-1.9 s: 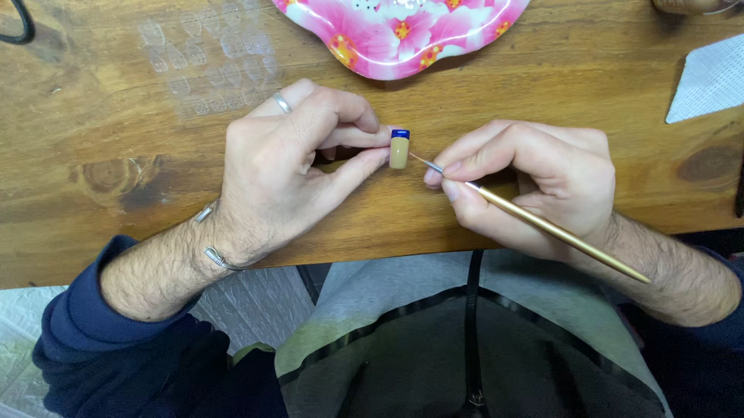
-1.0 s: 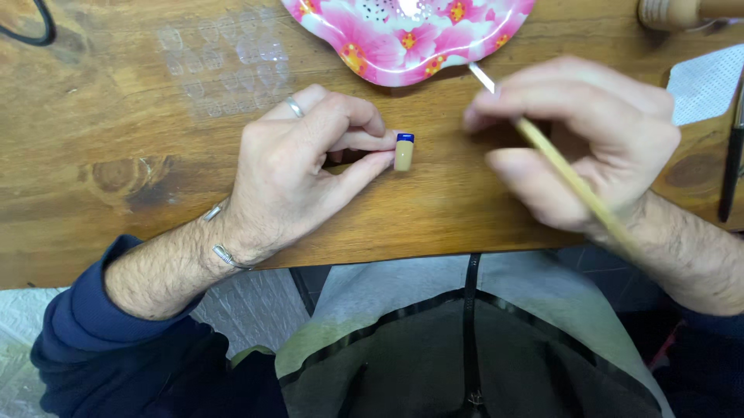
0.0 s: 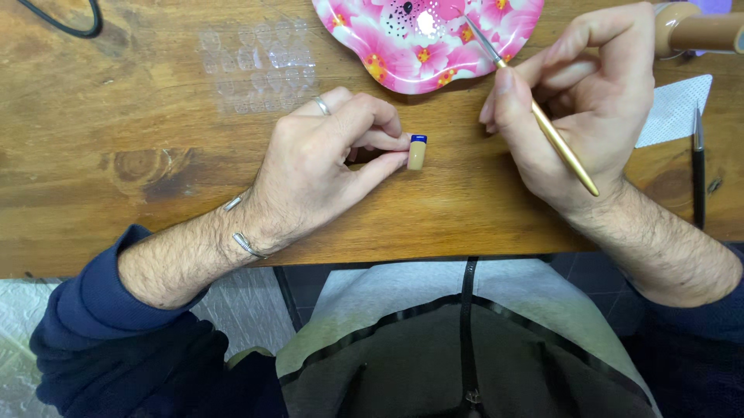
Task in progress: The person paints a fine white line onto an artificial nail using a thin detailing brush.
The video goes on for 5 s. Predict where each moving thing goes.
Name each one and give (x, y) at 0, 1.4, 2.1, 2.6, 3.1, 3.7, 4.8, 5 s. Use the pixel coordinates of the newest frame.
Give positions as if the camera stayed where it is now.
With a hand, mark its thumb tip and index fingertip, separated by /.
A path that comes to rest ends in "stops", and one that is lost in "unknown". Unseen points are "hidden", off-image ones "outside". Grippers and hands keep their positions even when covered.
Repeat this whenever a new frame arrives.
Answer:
gold detailing brush: (536, 109) (529, 214) (525, 215) (525, 218) (526, 219) (525, 212) (525, 221) (524, 219)
right hand: (502, 68)/(560, 60) (464, 180)/(469, 177) (456, 181)/(466, 181) (454, 182)/(463, 183) (452, 183)/(464, 186) (455, 178)/(464, 177) (453, 183)/(463, 187) (450, 183)/(461, 185)

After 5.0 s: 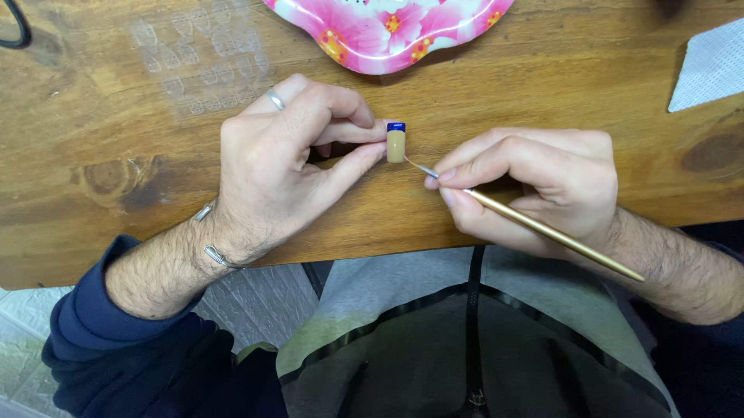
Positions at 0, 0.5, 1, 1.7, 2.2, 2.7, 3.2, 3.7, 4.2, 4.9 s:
gold detailing brush: (524, 221) (525, 223) (525, 222) (530, 206) stops
right hand: (436, 182)/(449, 183) (436, 186)/(449, 187) (439, 180)/(449, 186) (444, 162)/(451, 162) (442, 161)/(448, 168) (442, 167)/(450, 171) stops

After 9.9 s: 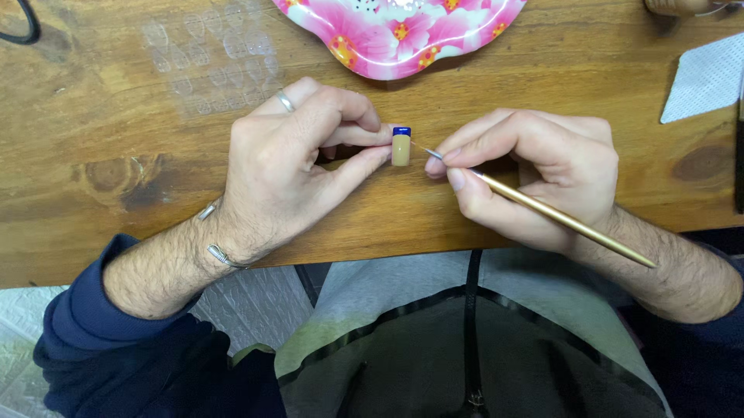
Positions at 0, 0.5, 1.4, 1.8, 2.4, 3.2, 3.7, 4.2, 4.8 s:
gold detailing brush: (532, 203) (532, 202) (533, 203) (535, 205) (550, 207) (550, 219) (546, 215) (536, 214) (534, 210)
blue-tipped artificial nail on stand: (401, 146) (401, 147) (402, 146) (402, 146) (400, 150) (393, 165) (404, 153) stops
left hand: (395, 141)/(369, 133) (398, 143)/(369, 135) (396, 142)/(370, 133) (397, 140)/(372, 131) (399, 146)/(370, 135) (398, 163)/(362, 134) (400, 148)/(378, 138) stops
right hand: (443, 166)/(454, 165) (442, 165)/(452, 163) (443, 166)/(453, 165) (443, 166)/(453, 168) (462, 163)/(473, 161) (457, 187)/(469, 176) (448, 180)/(463, 174) (439, 172)/(455, 171) (438, 168)/(456, 168)

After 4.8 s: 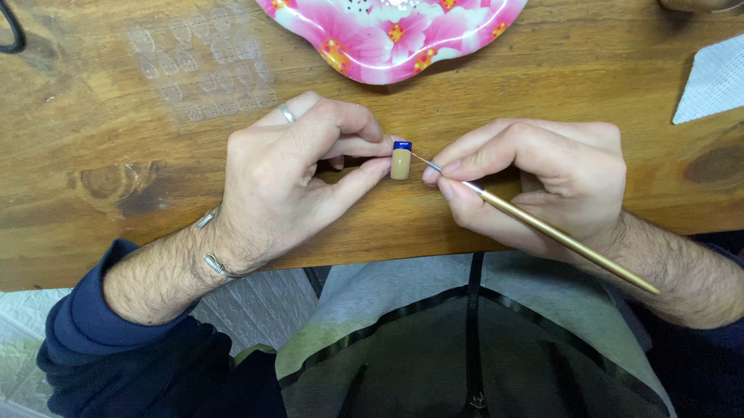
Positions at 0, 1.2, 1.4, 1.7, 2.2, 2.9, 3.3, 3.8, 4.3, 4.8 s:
gold detailing brush: (536, 223) (535, 222) (535, 222) (535, 221) (536, 224) (538, 225) (549, 201) (540, 101) (521, 103) (536, 119)
right hand: (435, 178)/(454, 178) (433, 180)/(453, 179) (436, 179)/(453, 178) (435, 178)/(454, 177) (436, 183)/(455, 180) (435, 182)/(452, 183) (454, 161)/(471, 154) (539, 42)/(584, 6) (505, 53)/(575, 37) (497, 86)/(561, 38)

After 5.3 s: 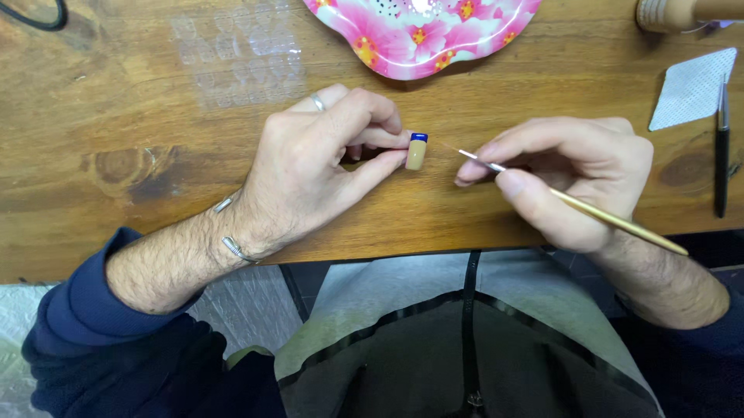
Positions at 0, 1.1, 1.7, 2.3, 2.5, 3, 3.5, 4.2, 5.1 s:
right hand: (496, 166)/(483, 155) (455, 158)/(475, 164) stops

